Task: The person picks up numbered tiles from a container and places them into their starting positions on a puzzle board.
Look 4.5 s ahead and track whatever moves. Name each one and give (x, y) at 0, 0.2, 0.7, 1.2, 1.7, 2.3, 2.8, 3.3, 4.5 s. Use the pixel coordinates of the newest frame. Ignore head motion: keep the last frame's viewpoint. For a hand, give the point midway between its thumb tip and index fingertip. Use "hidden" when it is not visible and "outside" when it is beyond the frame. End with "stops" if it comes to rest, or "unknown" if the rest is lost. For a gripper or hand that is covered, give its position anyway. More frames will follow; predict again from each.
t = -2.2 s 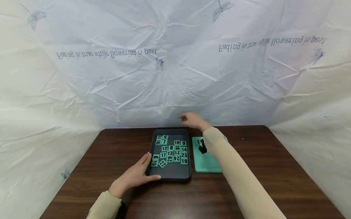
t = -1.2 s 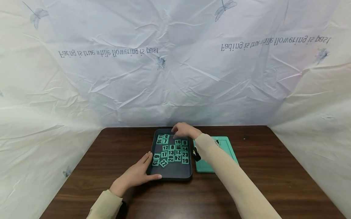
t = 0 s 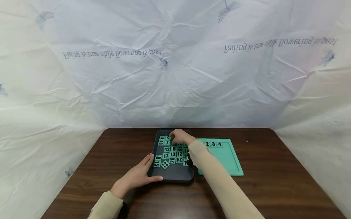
green tile number 5: (168, 137) (168, 138) (169, 139) (170, 143) (171, 143) (185, 127) (213, 128) (222, 138) (226, 144)
right hand: (171, 140) (170, 141) (171, 142) (172, 142) (171, 144) (185, 127) (213, 129) (224, 139) (228, 145)

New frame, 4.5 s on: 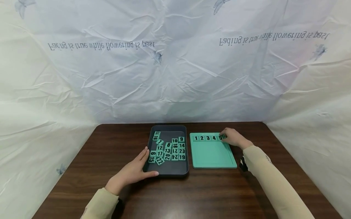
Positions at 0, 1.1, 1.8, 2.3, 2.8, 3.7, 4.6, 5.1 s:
green tile number 6: (153, 153) (153, 153) (153, 153) (153, 153) (153, 153) (153, 149) (191, 133) (199, 144)
right hand: (222, 139) (204, 128) (165, 128) (155, 148) (152, 155) (153, 150) (190, 130) (197, 141)

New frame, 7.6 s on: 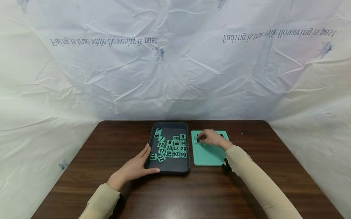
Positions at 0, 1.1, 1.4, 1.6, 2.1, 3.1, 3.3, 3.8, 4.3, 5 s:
green tile number 7: (161, 139) (161, 139) (161, 139) (161, 139) (160, 140) (158, 140) (164, 135) (188, 128) (204, 138) (204, 141)
right hand: (200, 141) (170, 121) (162, 131) (161, 136) (160, 141) (159, 138) (165, 133) (191, 126) (207, 135) (207, 138)

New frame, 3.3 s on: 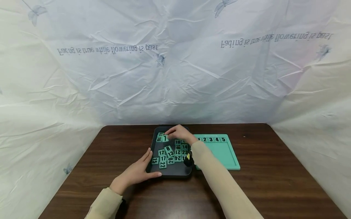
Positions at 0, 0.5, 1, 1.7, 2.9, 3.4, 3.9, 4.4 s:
green tile number 7: (165, 139) (189, 131) (205, 142) (206, 144) stops
right hand: (167, 136) (192, 129) (208, 139) (208, 141) (209, 142) (208, 140) (187, 129) (169, 142)

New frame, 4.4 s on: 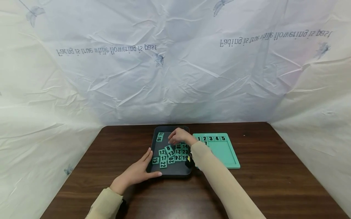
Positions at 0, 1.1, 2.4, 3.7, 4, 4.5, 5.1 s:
green tile number 8: (168, 148) (167, 149) (186, 134) (212, 143) stops
right hand: (169, 141) (168, 149) (189, 131) (215, 143) (215, 143) (215, 143) (203, 129)

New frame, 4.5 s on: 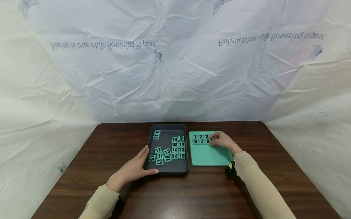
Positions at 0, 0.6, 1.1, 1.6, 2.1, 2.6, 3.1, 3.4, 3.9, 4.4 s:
green tile number 9: (181, 138) (181, 138) (181, 138) (181, 138) (182, 138) (176, 139) (174, 139) (174, 140) (182, 131) (207, 131)
right hand: (211, 142) (200, 128) (180, 126) (180, 136) (181, 134) (175, 140) (174, 141) (175, 139) (185, 130) (210, 129)

